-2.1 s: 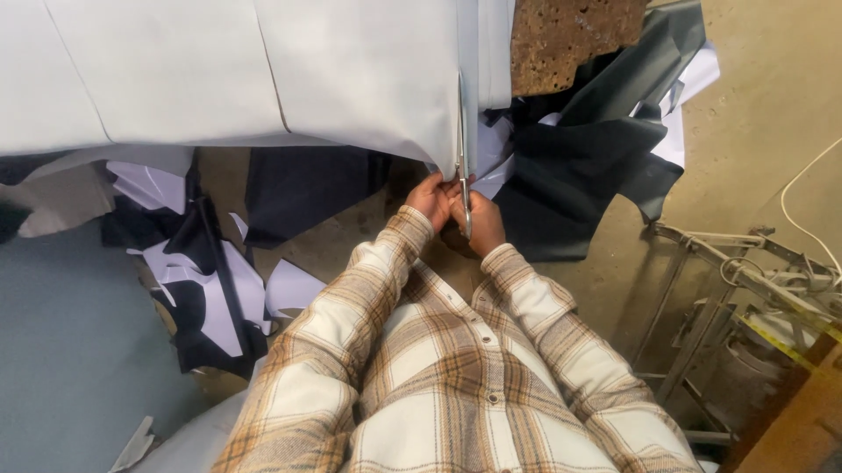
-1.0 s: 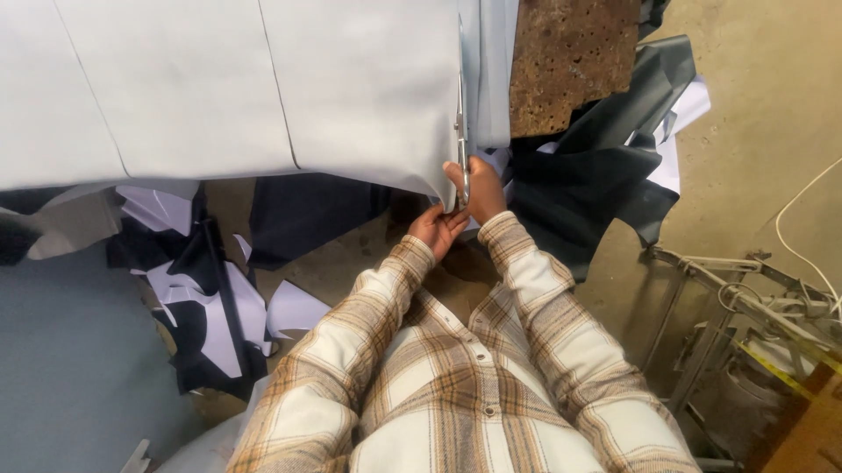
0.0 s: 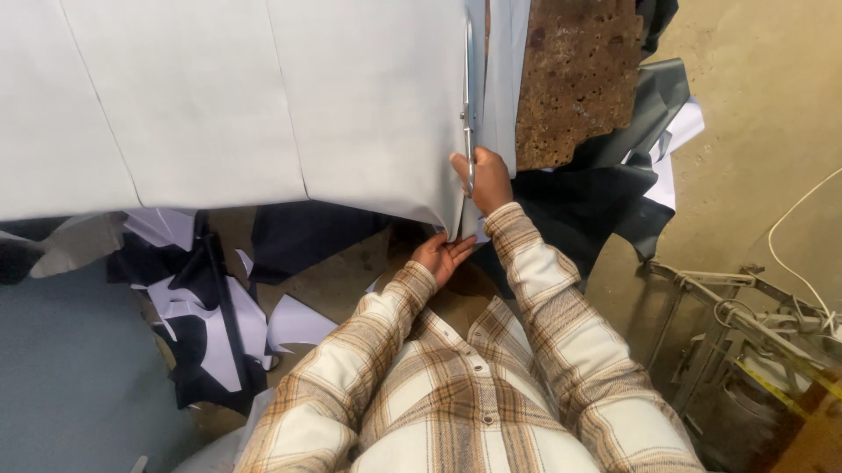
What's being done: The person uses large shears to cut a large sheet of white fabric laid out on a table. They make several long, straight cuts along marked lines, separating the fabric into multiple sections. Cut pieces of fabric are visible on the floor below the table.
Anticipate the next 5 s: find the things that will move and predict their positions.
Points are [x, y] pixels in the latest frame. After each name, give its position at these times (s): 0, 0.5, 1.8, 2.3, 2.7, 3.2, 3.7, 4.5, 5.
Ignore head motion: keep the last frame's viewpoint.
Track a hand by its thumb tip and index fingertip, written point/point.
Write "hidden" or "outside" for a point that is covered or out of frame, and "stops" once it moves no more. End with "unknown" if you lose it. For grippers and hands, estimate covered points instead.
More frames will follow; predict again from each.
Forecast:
large metal shears: [468, 114] [468, 80] [464, 12] [471, 15] outside outside outside outside outside
left hand: [448, 230]/[457, 228] [447, 229]/[457, 229] [451, 222]/[446, 233] [486, 138]/[478, 103] [481, 146]/[489, 107] [480, 145]/[490, 105] [480, 143]/[490, 101] [481, 139]/[492, 97] [481, 135]/[492, 96]
right hand: [453, 152]/[462, 168] [459, 124]/[464, 137] [454, 69]/[458, 78] [458, 68]/[466, 82] [452, 21]/[462, 37] outside outside outside outside

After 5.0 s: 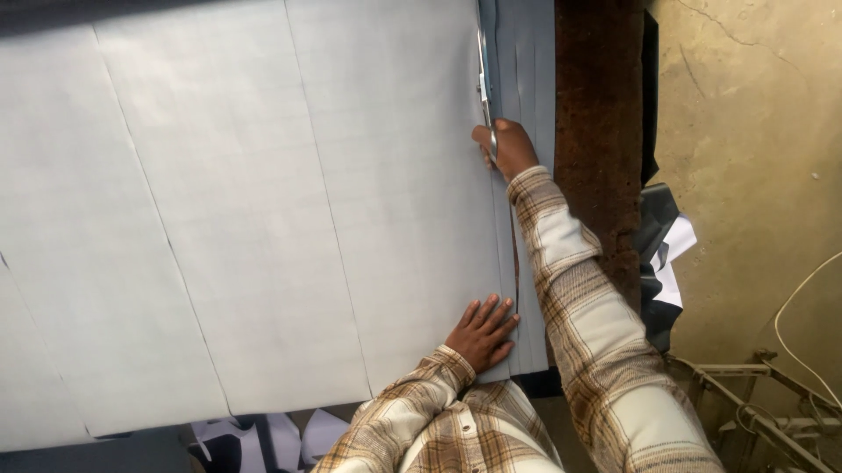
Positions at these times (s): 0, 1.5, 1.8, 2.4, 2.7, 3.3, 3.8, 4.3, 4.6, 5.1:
large metal shears: [484, 88] [479, 45] [493, 122] [564, 142] [549, 112] [536, 116] [538, 77] [539, 54] [538, 52] [538, 46]
left hand: [514, 343]/[521, 316] [510, 339]/[518, 314] [511, 340]/[521, 315] [536, 278]/[539, 249] [547, 266]/[542, 231] [548, 272]/[552, 240] stops
right hand: [473, 136]/[479, 144] [474, 100]/[491, 103] [487, 166]/[496, 176] [575, 187]/[576, 194] [536, 165]/[549, 176] [527, 164]/[530, 172] [527, 126]/[533, 135] [526, 107]/[532, 117] [527, 103]/[530, 111] [527, 95]/[531, 103]

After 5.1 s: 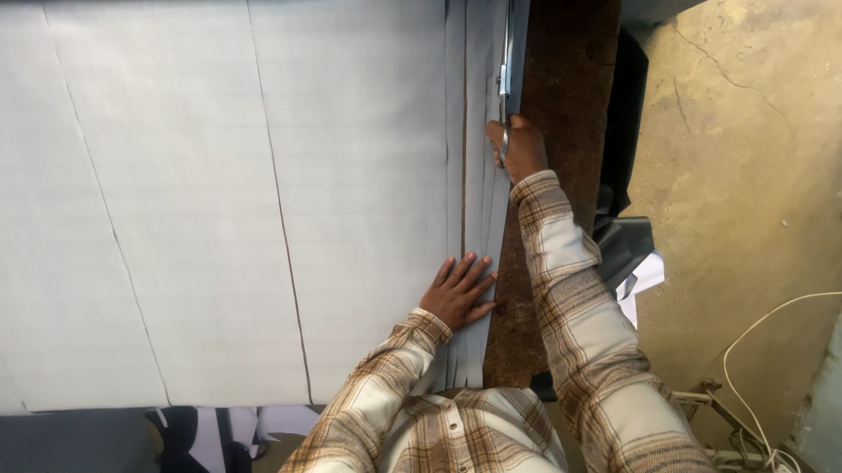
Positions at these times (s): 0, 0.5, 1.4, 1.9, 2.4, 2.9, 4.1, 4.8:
large metal shears: [504, 83] [506, 75] [524, 204] [522, 195] [488, 141] [483, 140] [485, 87] [486, 79]
right hand: [489, 130]/[493, 138] [491, 124]/[496, 131] [520, 252]/[544, 269] [523, 241]/[542, 249] [472, 182]/[478, 196] [471, 185]/[475, 195] [474, 136]/[477, 144] [475, 130]/[477, 137]

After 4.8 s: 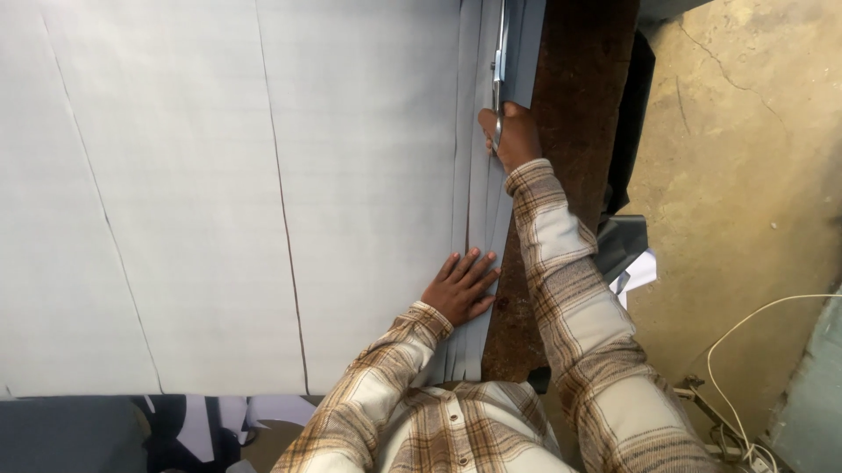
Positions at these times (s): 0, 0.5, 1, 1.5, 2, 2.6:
large metal shears: [499, 68] [498, 131] [493, 113] [511, 274] [520, 329] [483, 384]
left hand: [495, 296]/[503, 269] [494, 295]/[500, 269] [496, 293]/[501, 267] [490, 284]/[495, 259] [363, 324]/[346, 304] [216, 361]/[187, 354]
right hand: [484, 121]/[486, 128] [486, 180]/[494, 196] [488, 170]/[496, 180] [497, 315]/[507, 317] [511, 370]/[511, 371] [444, 400]/[449, 390]

